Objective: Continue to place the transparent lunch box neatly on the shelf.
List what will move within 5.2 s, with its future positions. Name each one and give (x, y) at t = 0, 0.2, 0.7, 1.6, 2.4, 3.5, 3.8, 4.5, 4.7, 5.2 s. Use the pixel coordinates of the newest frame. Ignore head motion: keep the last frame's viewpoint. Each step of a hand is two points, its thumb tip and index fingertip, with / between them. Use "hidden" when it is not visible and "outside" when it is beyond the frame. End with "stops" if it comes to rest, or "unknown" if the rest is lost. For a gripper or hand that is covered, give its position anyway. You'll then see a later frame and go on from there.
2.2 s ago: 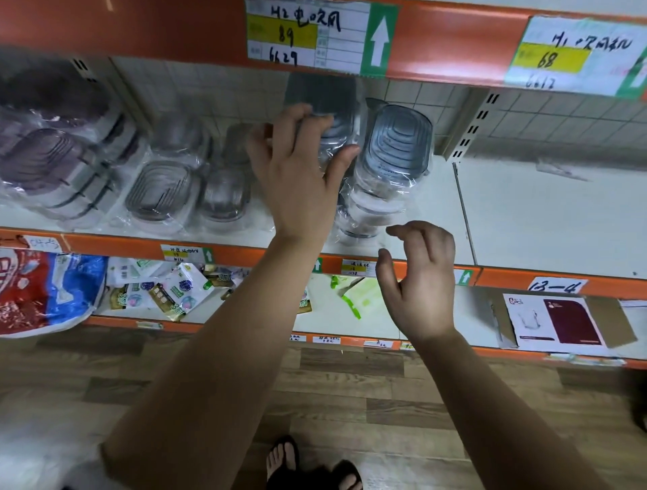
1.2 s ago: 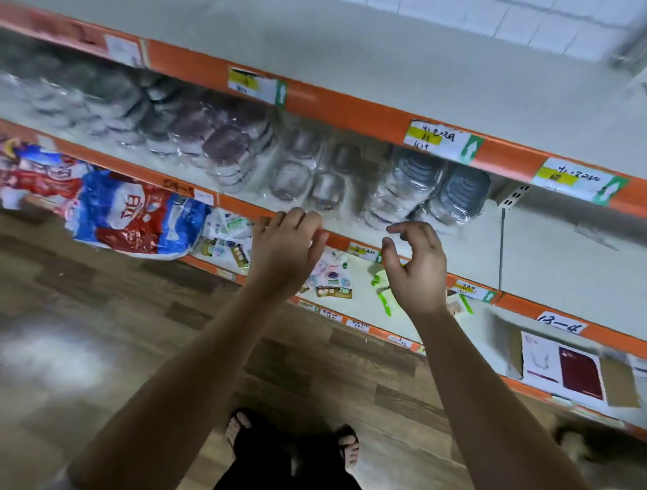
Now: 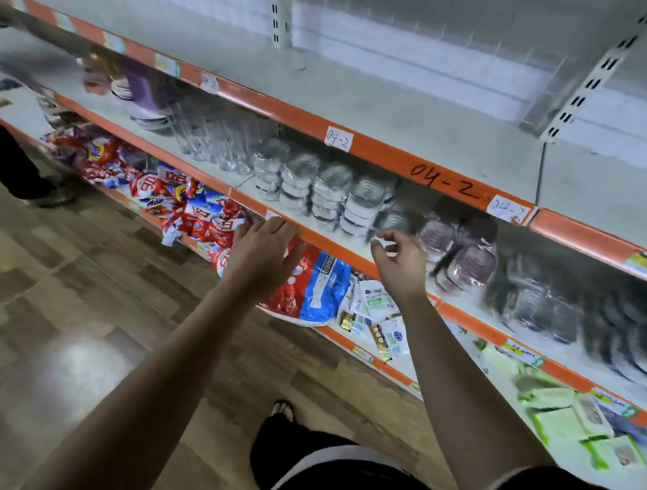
gray-lidded clear lunch box: (271, 157) (271, 157) (271, 157) (271, 157) (247, 161) (237, 78) (254, 71) (293, 61) (302, 59) (303, 53)
gray-lidded clear lunch box: (301, 170) (301, 170) (301, 170) (301, 170) (290, 173) (290, 100) (307, 92) stops
left hand: (300, 241)/(296, 232) (251, 206)/(249, 199) (235, 167)/(241, 162) (273, 162)/(271, 158) (242, 172)/(241, 169) (216, 80)/(220, 78) (229, 58)/(250, 55) (281, 55)/(287, 41) (290, 52)/(295, 39) (290, 47)/(296, 24)
right hand: (375, 240)/(375, 234) (329, 211)/(331, 206) (276, 182)/(284, 175) (282, 177)/(292, 174) (274, 178)/(286, 179) (273, 105)/(292, 103) (306, 98)/(305, 88) (291, 77)/(315, 80) stops

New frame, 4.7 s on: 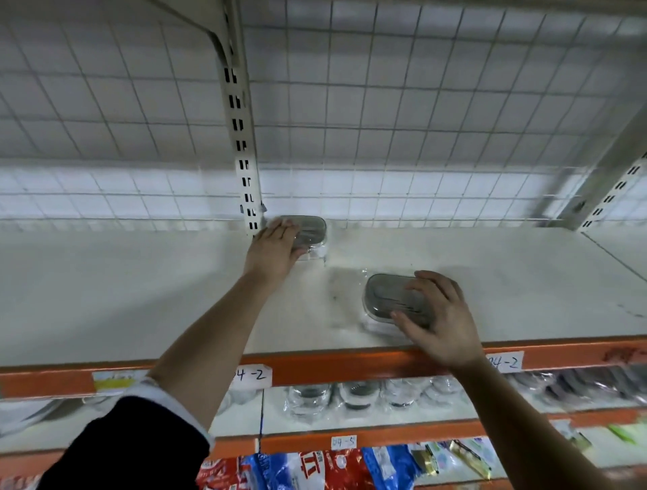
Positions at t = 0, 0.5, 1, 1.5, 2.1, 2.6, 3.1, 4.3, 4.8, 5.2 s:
gray-lidded clear lunch box: (398, 302) (399, 303) (375, 294) (300, 212) (288, 213) stops
gray-lidded clear lunch box: (307, 397) (307, 397) (307, 397) (307, 397) (307, 397) (307, 397) (307, 397) (306, 398) (327, 469) (313, 405)
gray-lidded clear lunch box: (359, 394) (359, 394) (359, 394) (359, 394) (359, 394) (359, 394) (359, 394) (363, 393) (407, 461) (439, 421)
left hand: (304, 245)/(294, 223) (303, 241)/(294, 209) (250, 275)/(247, 268) (252, 279)/(250, 282) (253, 277)/(250, 280) (274, 311)/(275, 306) (336, 458)/(330, 459) (321, 419)/(308, 408) outside/(329, 483) (332, 453)/(303, 407)
right hand: (396, 313)/(405, 291) (394, 312)/(403, 290) (366, 313)/(380, 283) (293, 229)/(307, 208) (287, 224)/(293, 205) (339, 289)/(336, 272) (390, 430)/(387, 414) (354, 413)/(367, 401) outside/(410, 465) (447, 472)/(448, 422)

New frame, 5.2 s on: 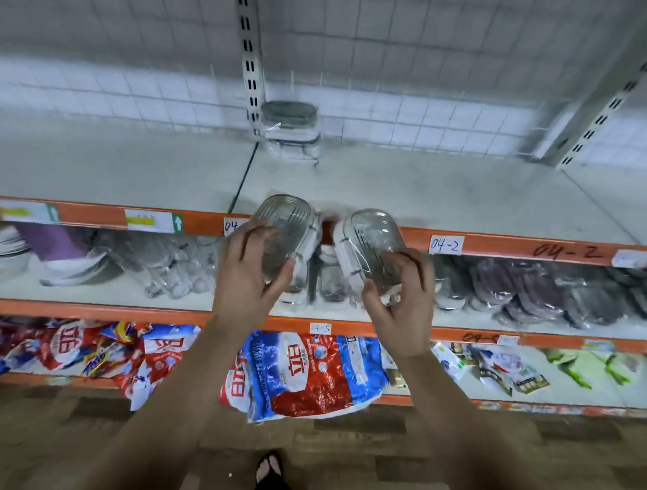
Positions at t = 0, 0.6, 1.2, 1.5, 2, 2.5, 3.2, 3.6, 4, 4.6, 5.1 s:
gray-lidded clear lunch box: (283, 235) (280, 191) (294, 166) (295, 163) (289, 171) stops
gray-lidded clear lunch box: (373, 251) (358, 189) (356, 189) (354, 188) (354, 184) (280, 135) (287, 141) stops
left hand: (290, 257)/(274, 233) (291, 201)/(273, 181) (300, 171)/(289, 154) (298, 167)/(291, 148) (248, 166)/(245, 174) (246, 167)/(245, 178) (268, 180)/(267, 187) (310, 272)/(309, 276) (303, 293)/(302, 288) (301, 290)/(295, 282) (298, 306)/(289, 299)
right hand: (372, 280)/(381, 256) (370, 181)/(370, 192) (352, 189)/(364, 183) (349, 191)/(361, 183) (347, 188)/(363, 181) (275, 144)/(287, 131) (332, 190)/(332, 178) (350, 285)/(348, 277) (332, 311)/(336, 297) (319, 294)/(336, 287) (325, 310)/(341, 305)

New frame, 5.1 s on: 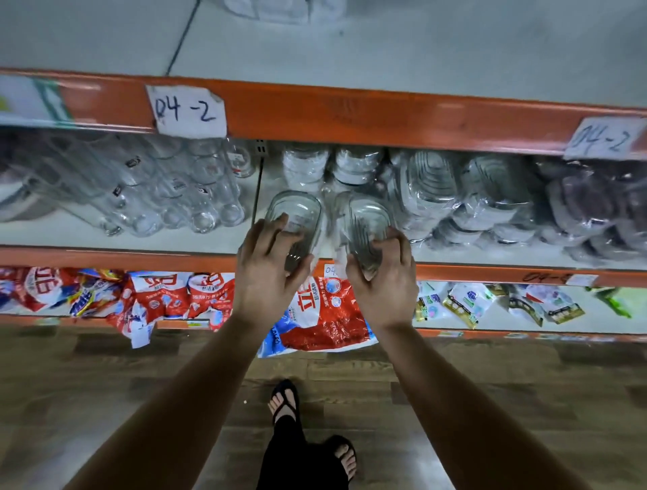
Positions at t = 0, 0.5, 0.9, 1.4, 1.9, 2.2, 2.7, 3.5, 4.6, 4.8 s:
gray-lidded clear lunch box: (294, 230) (305, 260) (319, 63) outside outside outside outside outside stops
gray-lidded clear lunch box: (366, 230) (464, 269) (541, 101) (453, 29) (430, 4) (431, 1) outside outside outside outside
left hand: (310, 253)/(295, 240) (323, 303)/(304, 264) (325, 150)/(291, 50) (343, 39)/outside outside outside outside (203, 5)/(198, 24) outside/(193, 42) (311, 124)/(291, 166)
right hand: (350, 256)/(373, 247) (429, 313)/(483, 275) (518, 174)/(546, 117) (510, 60)/(472, 37) outside/(453, 16) outside/(450, 12) (428, 16)/outside outside outside (442, 92)/(432, 89)

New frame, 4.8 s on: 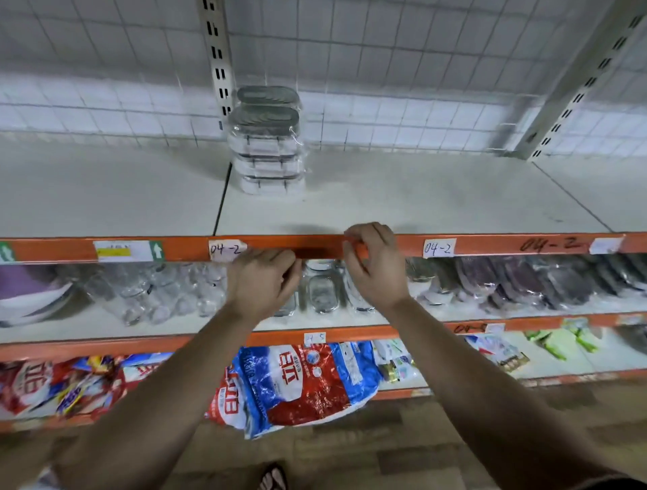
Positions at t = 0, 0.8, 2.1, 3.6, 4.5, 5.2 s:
gray-lidded clear lunch box: (288, 303) (288, 303) (294, 316) (269, 66) (267, 76) (267, 76)
gray-lidded clear lunch box: (322, 294) (322, 294) (373, 317) (342, 190) (344, 190) (324, 110)
left hand: (293, 257)/(284, 275) (295, 324)/(290, 303) (299, 349)/(285, 332) (276, 83)/(258, 50) (250, 89)/(247, 91) (249, 195)/(245, 207)
right hand: (349, 241)/(347, 237) (318, 326)/(322, 302) (371, 348)/(384, 315) (337, 202)/(357, 185) (339, 204)/(356, 183) (318, 120)/(344, 106)

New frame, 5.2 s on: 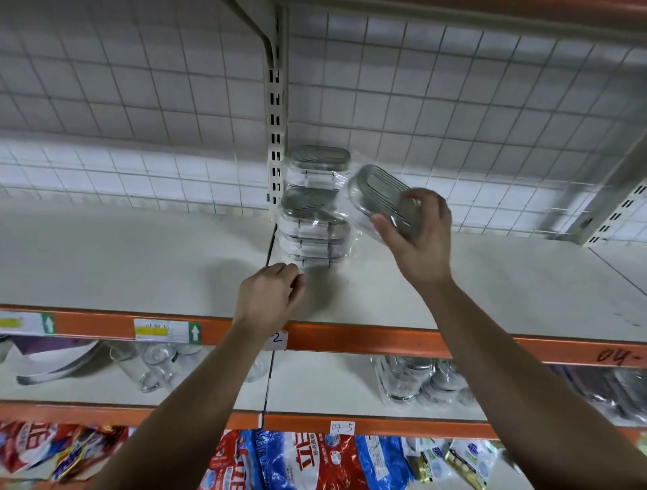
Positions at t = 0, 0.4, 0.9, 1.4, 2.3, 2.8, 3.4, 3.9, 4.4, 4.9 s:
gray-lidded clear lunch box: (382, 203) (315, 186) (316, 189) stops
gray-lidded clear lunch box: (409, 368) (409, 368) (409, 368) (409, 368) (409, 368) (419, 351) (450, 410) (499, 409) (419, 302) (395, 250)
gray-lidded clear lunch box: (469, 366) (469, 366) (469, 366) (469, 366) (469, 366) (468, 364) (536, 442) outside (533, 322) (494, 285)
left hand: (295, 278)/(290, 290) (293, 279)/(286, 289) (295, 277)/(288, 288) (400, 319)/(388, 324) (441, 390)/(433, 363) (432, 369)/(418, 361) (469, 447)/(446, 434) (504, 438)/(476, 415) (417, 312)/(415, 285) (419, 263)/(399, 244)
right hand: (377, 216)/(401, 199) (311, 197)/(325, 178) (331, 191)/(341, 171) (460, 280)/(458, 266) (459, 383)/(462, 357) (451, 365)/(461, 361) (505, 448)/(516, 437) (613, 473)/(621, 447) (526, 320)/(513, 305) (480, 290)/(483, 283)

